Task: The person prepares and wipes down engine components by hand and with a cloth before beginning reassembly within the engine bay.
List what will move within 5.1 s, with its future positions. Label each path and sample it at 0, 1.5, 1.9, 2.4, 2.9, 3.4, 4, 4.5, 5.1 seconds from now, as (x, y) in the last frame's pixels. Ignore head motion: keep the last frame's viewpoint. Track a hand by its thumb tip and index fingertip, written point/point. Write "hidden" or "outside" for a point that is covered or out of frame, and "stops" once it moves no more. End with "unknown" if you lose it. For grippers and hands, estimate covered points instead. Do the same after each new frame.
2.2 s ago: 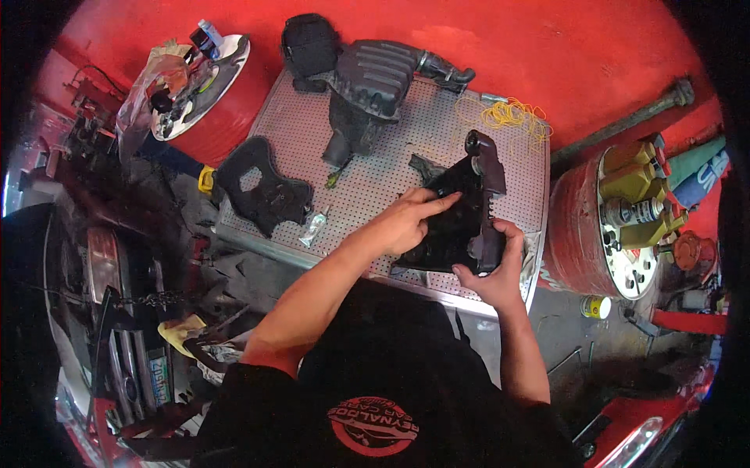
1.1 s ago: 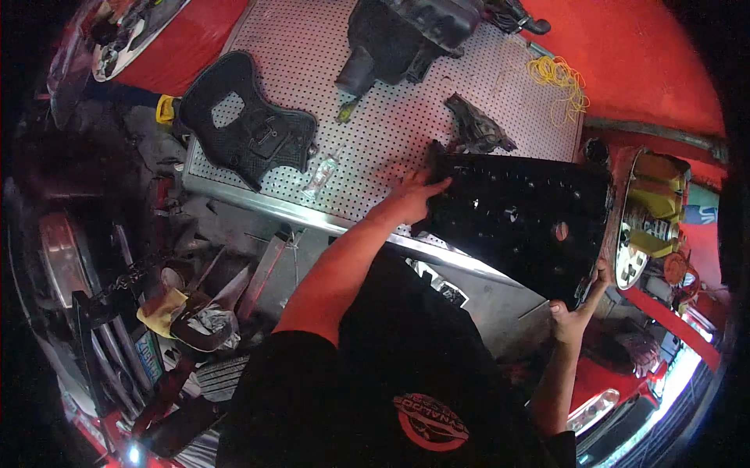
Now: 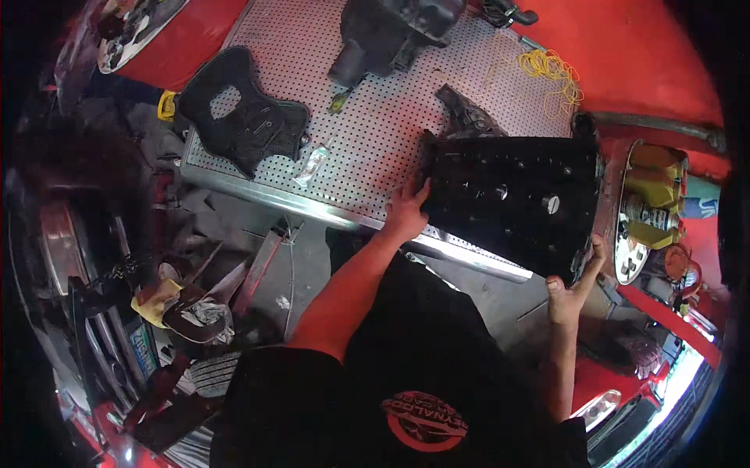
black valve cover: (511, 201) (526, 198) (547, 195) (542, 203) (538, 194) (536, 180) (520, 205) stops
left hand: (424, 214)/(431, 181) (471, 243)/(488, 200) (493, 256)/(534, 212) (508, 288)/(541, 264) (463, 268)/(476, 239) (432, 256)/(435, 255) (433, 247)/(433, 220) (418, 239)/(408, 210) (419, 236)/(416, 199)
right hand: (545, 281)/(594, 234) (513, 278)/(571, 224) (513, 276)/(569, 224) (527, 278)/(566, 219) (494, 271)/(557, 214) (483, 270)/(546, 203) (553, 276)/(599, 235) (558, 277)/(603, 237) (556, 283)/(598, 239)

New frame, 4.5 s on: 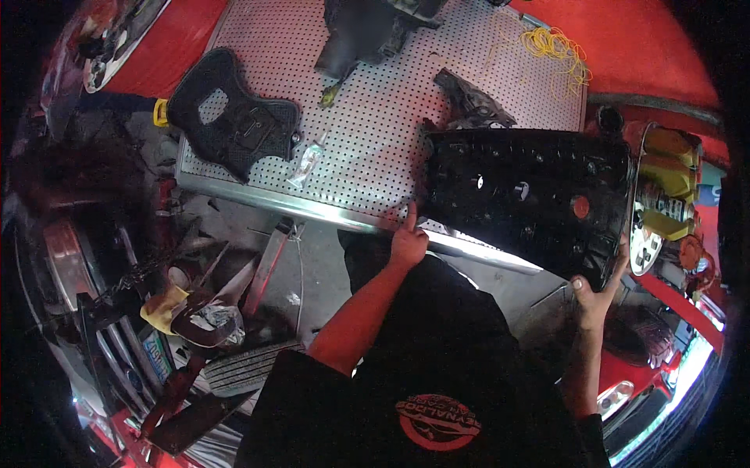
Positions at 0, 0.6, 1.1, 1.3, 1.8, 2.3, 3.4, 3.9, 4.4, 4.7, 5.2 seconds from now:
black valve cover: (527, 197) (526, 201) (523, 195) (520, 196) (531, 196) (541, 193) (412, 184) (432, 187) stops
silver sealant tube: (307, 164) (307, 164) (307, 164) (307, 164) (307, 164) (307, 164) (307, 164) (307, 164) (295, 156) (292, 159) (201, 203)
left hand: (423, 233)/(411, 203) (424, 230)/(419, 191) (415, 170)/(415, 166) (420, 160)/(423, 153) (492, 140)/(480, 120) (500, 193)/(521, 117) (432, 155)/(431, 152) (376, 157)/(374, 134) (305, 168)/(285, 154) (297, 172)/(284, 154) (220, 210)/(216, 199)
right hand: (571, 281)/(619, 233) (569, 288)/(614, 235) (567, 284)/(609, 235) (558, 286)/(604, 236) (547, 280)/(595, 236) (550, 263)/(589, 229) (535, 222)/(539, 218) (542, 241)/(550, 240) (421, 319)/(426, 318) (446, 300)/(451, 302) (545, 206)/(552, 217)

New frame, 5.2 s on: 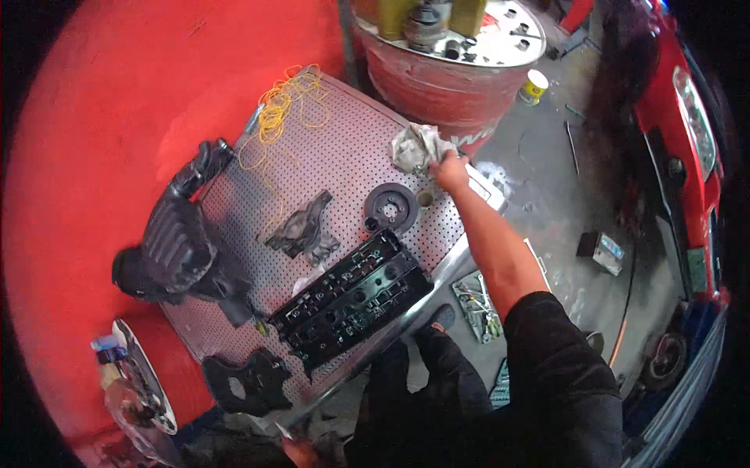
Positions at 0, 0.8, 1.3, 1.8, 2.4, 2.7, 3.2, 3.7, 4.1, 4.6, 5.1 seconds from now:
silver sealant tube: (286, 434) (366, 277) (554, 329) (625, 289) hidden hidden (703, 122) stops
dirty white rag: (418, 149) (579, 451) (598, 442) (681, 382) hidden hidden hidden (711, 152) stops
left hand: (301, 428)/(294, 424) (383, 278)/(380, 279) (554, 343)/(546, 333) (628, 297)/(621, 289) unknown
right hand: (438, 165)/(457, 155) (574, 393)/(575, 376) (570, 430)/(577, 420) (659, 381)/(660, 377) unknown

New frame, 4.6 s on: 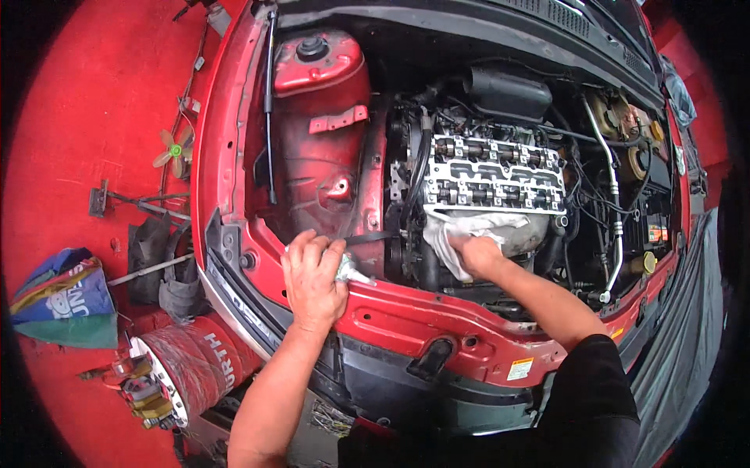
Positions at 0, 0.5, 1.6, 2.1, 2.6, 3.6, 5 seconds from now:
dirty white rag: (464, 235) (473, 225) (454, 246) (447, 242) (451, 244) (448, 240) (460, 242)
right hand: (458, 250)/(446, 235) (442, 224)/(425, 208) (420, 205)/(425, 213) (420, 205)/(424, 212) (418, 207)/(420, 217) (418, 205)/(420, 212) (433, 226)/(425, 215)

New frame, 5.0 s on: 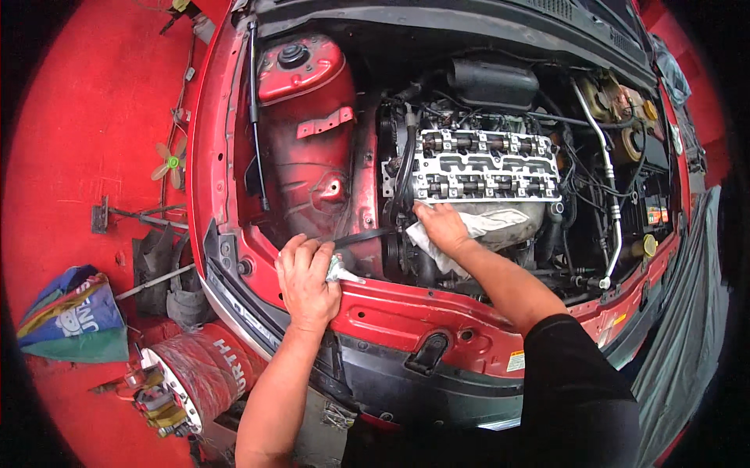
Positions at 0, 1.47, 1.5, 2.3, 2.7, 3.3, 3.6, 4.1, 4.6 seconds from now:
silver sealant tube: (337, 270) (328, 293) (328, 294) (380, 365) (392, 376) stops
dirty white rag: (455, 234) (414, 231) (416, 228) (437, 230) (463, 207) (421, 248) (423, 242) (429, 241) (433, 236)
left hand: (331, 268)/(328, 245) (337, 278)/(321, 266) (334, 277)/(320, 265) (386, 371)/(369, 360) (378, 305)/(376, 288) (440, 236)/(441, 221) (443, 231)/(442, 214) (441, 227)/(434, 208) (456, 223)/(444, 201)
right hand: (426, 221)/(417, 210) (351, 271)/(352, 259) (350, 266)/(353, 255) (372, 256)/(371, 245) (395, 204)/(405, 202) (446, 309)/(409, 307) (420, 298)/(394, 296) (390, 291)/(381, 282) (360, 273)/(365, 268)

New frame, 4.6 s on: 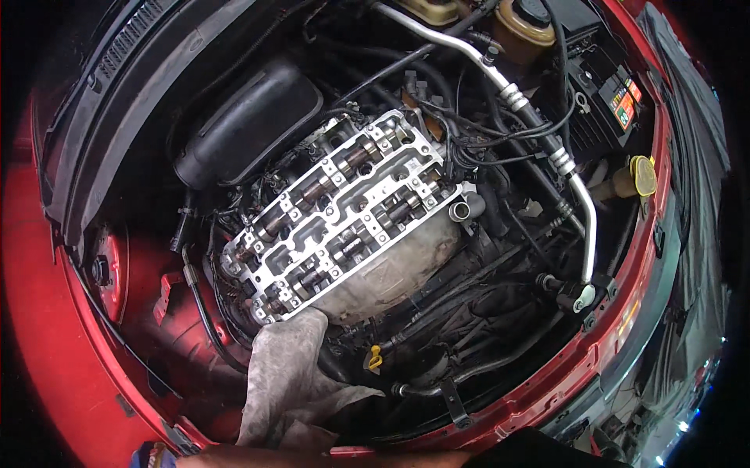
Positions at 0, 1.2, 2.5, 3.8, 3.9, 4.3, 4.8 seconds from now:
dirty white rag: (288, 384) (199, 383) (345, 269) (356, 292) (357, 279) (356, 283) (368, 256)
left hand: (310, 349)/(291, 322) (203, 450)/(191, 420) (215, 426)/(205, 417) (213, 423)/(206, 415) stops
right hand: outside (183, 441)/(197, 422) (341, 308)/(336, 300) (317, 311)/(351, 296) (304, 295)/(330, 287) (300, 295)/(320, 283) (324, 272)/(334, 271)

